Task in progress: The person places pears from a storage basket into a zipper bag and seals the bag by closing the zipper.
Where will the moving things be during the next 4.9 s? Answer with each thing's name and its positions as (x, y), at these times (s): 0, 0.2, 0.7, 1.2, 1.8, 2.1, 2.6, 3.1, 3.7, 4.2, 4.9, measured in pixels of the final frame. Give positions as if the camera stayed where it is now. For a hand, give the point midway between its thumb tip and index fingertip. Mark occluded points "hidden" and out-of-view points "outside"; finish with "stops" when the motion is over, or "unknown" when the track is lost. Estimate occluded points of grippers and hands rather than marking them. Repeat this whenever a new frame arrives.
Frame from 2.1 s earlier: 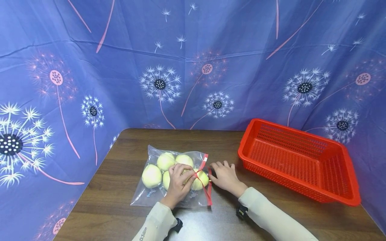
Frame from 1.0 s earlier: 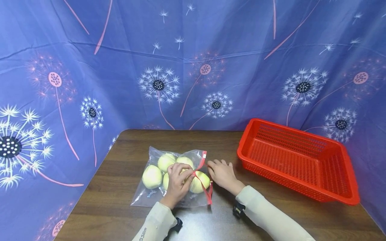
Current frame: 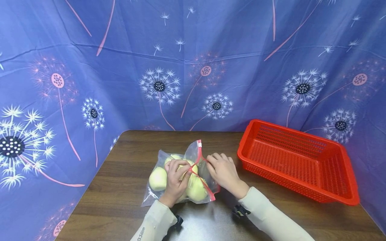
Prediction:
clear zipper bag of pears: (181, 177) (184, 176) (192, 176) (199, 175) (202, 174) (203, 174) (205, 174) (205, 174) (205, 174) (206, 172) (205, 169)
left hand: (195, 171) (195, 170) (194, 168) (192, 165) (189, 160) (187, 157) (182, 152) (179, 148) (180, 144) (182, 141) (182, 139)
right hand: (211, 164) (213, 161) (218, 156) (223, 152) (229, 149) (231, 147) (233, 144) (234, 142) (237, 140) (239, 138) (234, 134)

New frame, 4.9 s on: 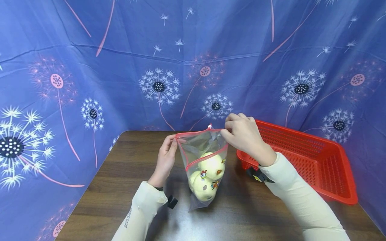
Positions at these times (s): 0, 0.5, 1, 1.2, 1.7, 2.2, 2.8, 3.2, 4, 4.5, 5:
left hand: (182, 139) (181, 138) (186, 143) (189, 146) (198, 166) (195, 172) (191, 169) (190, 168) (186, 164) stops
right hand: (233, 134) (232, 134) (231, 133) (232, 133) (232, 134) (233, 134) (240, 140) (245, 145) (242, 150) (242, 146) (239, 157)

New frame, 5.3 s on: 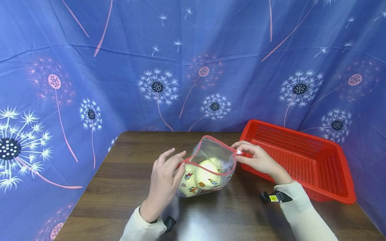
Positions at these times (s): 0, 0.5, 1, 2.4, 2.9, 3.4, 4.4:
left hand: (186, 165) (182, 163) (177, 157) (173, 145) (175, 150) (178, 155) (187, 153)
right hand: (240, 159) (244, 150) (249, 147) (248, 143) stops

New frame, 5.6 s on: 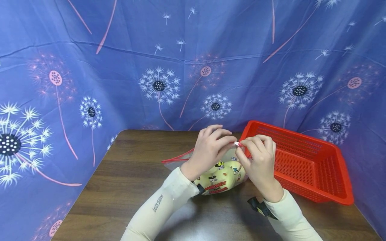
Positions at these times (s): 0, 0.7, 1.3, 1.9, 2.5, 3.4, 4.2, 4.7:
left hand: (240, 144) (241, 144) (236, 143) (229, 143) (219, 144) (206, 145) (198, 145) (192, 146)
right hand: (246, 145) (245, 145) (247, 145) (248, 146) (250, 146) (253, 146) stops

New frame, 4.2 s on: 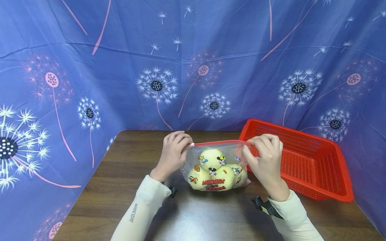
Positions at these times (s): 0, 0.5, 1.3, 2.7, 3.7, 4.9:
clear zipper bag of pears: (213, 166) (213, 166) (214, 166) (214, 166) (214, 166) (206, 183)
left hand: (196, 145) (191, 146) (183, 146) (175, 147) (174, 148) (167, 154)
right hand: (253, 145) (254, 145) (255, 145) (256, 144) (255, 146) (252, 156)

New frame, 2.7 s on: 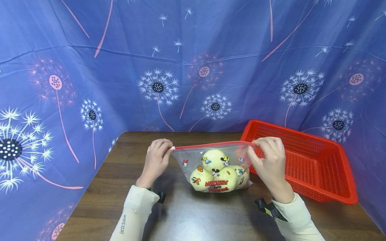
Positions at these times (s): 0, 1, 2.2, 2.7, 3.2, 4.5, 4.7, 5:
clear zipper bag of pears: (215, 167) (215, 168) (207, 185) (206, 183) (205, 177) (204, 170) stops
left hand: (176, 149) (175, 149) (168, 156) (169, 154) (172, 144) (176, 137) stops
right hand: (257, 145) (256, 147) (253, 157) (248, 153) (245, 145) (239, 137) (237, 136) (234, 134)

